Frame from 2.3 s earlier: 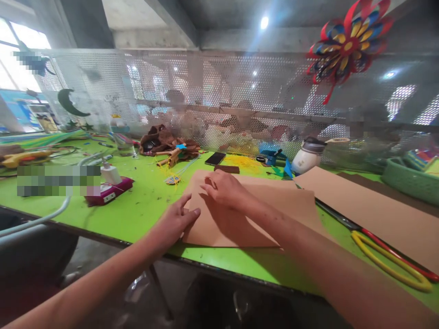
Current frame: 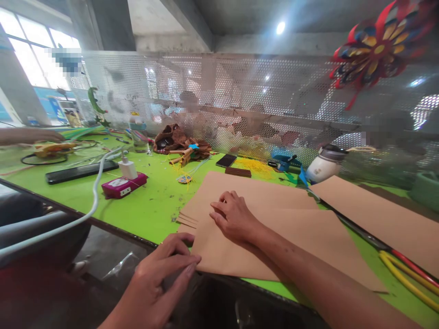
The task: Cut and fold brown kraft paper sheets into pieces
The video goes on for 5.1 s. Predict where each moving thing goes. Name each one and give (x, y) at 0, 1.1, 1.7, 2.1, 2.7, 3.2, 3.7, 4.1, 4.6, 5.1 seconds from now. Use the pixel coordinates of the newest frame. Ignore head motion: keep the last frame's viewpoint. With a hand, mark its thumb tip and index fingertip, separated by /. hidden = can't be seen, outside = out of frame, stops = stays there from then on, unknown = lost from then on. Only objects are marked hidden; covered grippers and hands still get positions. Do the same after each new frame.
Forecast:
large folded kraft paper sheet: (281, 247) (283, 244) (279, 243) (279, 242) (284, 244) (286, 245) (284, 245) (277, 226) (275, 223) (275, 219)
left hand: (191, 268)/(203, 264) (195, 260)/(203, 265) (214, 227)/(213, 227) (218, 227)/(215, 230) (218, 228)/(222, 225) (220, 227)/(227, 221) (222, 226)/(228, 220) (230, 218)/(231, 215) (230, 216)/(233, 209) (230, 214)/(233, 208)
right hand: (212, 214)/(211, 210) (211, 214)/(209, 211) (216, 212)/(213, 212) (222, 211)/(220, 213) (195, 294)/(194, 269) (197, 291)/(192, 268) (192, 294)/(190, 261) (201, 276)/(203, 248) (199, 273)/(204, 244) (196, 272)/(205, 240)

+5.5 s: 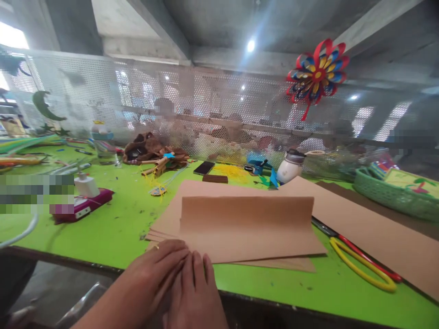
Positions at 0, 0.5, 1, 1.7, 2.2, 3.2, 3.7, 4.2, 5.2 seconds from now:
large folded kraft paper sheet: (248, 230) (246, 229) (243, 228) (249, 231) (238, 225) (242, 226) (244, 224) (258, 212) (250, 209)
right hand: (160, 297)/(176, 263) (190, 309)/(190, 274) (177, 314)/(193, 263) (274, 284)/(277, 268) (292, 233)/(293, 225) (292, 203)/(289, 204) (298, 203)/(297, 208) (321, 191)/(319, 193) (305, 194)/(298, 195)

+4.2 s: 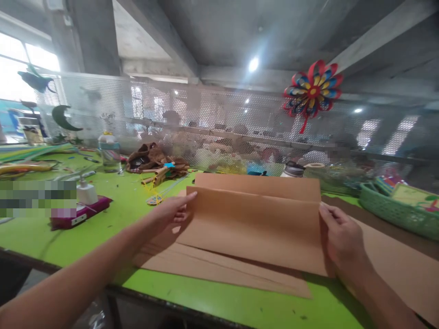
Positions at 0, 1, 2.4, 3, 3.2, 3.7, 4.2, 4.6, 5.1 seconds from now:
large folded kraft paper sheet: (252, 227) (245, 221) (250, 227) (246, 222) (247, 225) (235, 234) (218, 229) (224, 230) (223, 228)
left hand: (198, 196)/(195, 205) (205, 193)/(204, 190) (205, 199)/(208, 196) (205, 196)/(206, 191) (205, 198)/(204, 196) (191, 205)/(191, 207) (185, 202)/(186, 196) (242, 232)/(246, 232) (238, 232)/(244, 227)
right hand: (319, 207)/(317, 209) (302, 209)/(296, 209) (303, 213)/(300, 212) (305, 209)/(295, 208) (301, 211)/(294, 212) (293, 218)/(294, 208) (239, 254)/(232, 237) (257, 245)/(254, 244) (346, 257)/(341, 261)

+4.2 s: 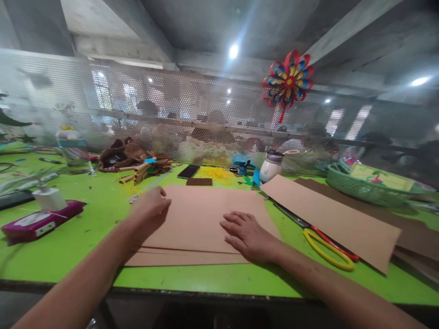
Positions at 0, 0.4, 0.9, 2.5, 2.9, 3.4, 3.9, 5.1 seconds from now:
narrow cut kraft paper piece: (333, 216) (333, 216) (333, 216) (336, 200) (334, 205) stops
red and black utility knife: hidden hidden hidden (301, 211) (301, 213) (289, 212) (290, 210) (343, 291)
left hand: (170, 198)/(170, 192) (229, 220)/(232, 219) (225, 220)/(230, 215) stops
right hand: (227, 239)/(220, 225) (243, 229)/(240, 229) (314, 228)/(311, 231) (345, 188)/(346, 184) (304, 216)/(302, 215) (293, 217)/(286, 213) (294, 216)/(288, 213) (347, 302)/(325, 279)

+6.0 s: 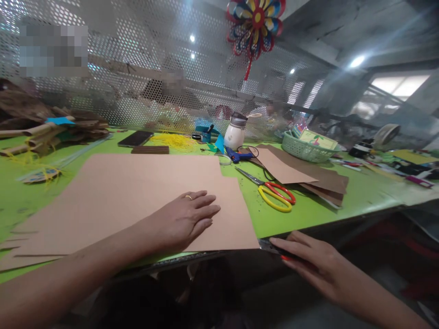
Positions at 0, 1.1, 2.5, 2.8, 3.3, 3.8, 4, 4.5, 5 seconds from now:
large folded kraft paper sheet: (182, 212) (180, 212) (185, 217) (183, 217) (180, 220) (182, 220) (181, 220) (179, 225) (176, 226)
red and black utility knife: (281, 250) (281, 252) (288, 252) (284, 251) (282, 257) (274, 256) (268, 258) (257, 259) (245, 263)
right hand: (290, 263)/(270, 243) (290, 264)/(270, 245) (297, 263)/(277, 244) (288, 260)/(270, 241) (293, 270)/(273, 246) (278, 267)/(261, 245) (273, 268)/(255, 248) (262, 269)/(245, 248) (249, 273)/(234, 251)

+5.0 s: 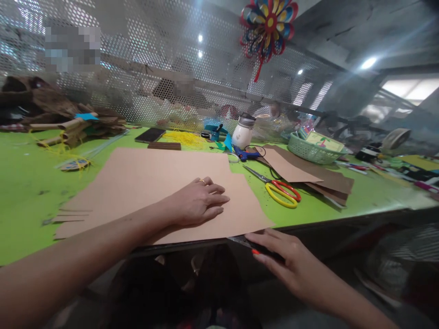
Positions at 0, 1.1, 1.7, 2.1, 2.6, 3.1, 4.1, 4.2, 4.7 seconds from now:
large folded kraft paper sheet: (197, 209) (196, 209) (210, 214) (203, 218) (203, 217) (206, 217) (206, 215) stops
red and black utility knife: (254, 247) (237, 247) (265, 247) (263, 248) (259, 248) (249, 251) (230, 256) (229, 257) (222, 259)
left hand: (223, 210)/(230, 203) (223, 211)/(229, 204) (243, 209)/(237, 208) (202, 210)/(211, 203) stops
right hand: (258, 255)/(244, 237) (238, 256)/(224, 238) (267, 254)/(250, 237) (268, 257)/(250, 239) (264, 258)/(246, 239) (254, 259)/(237, 241) (235, 267)/(218, 246) (234, 266)/(218, 247) (229, 270)/(211, 250)

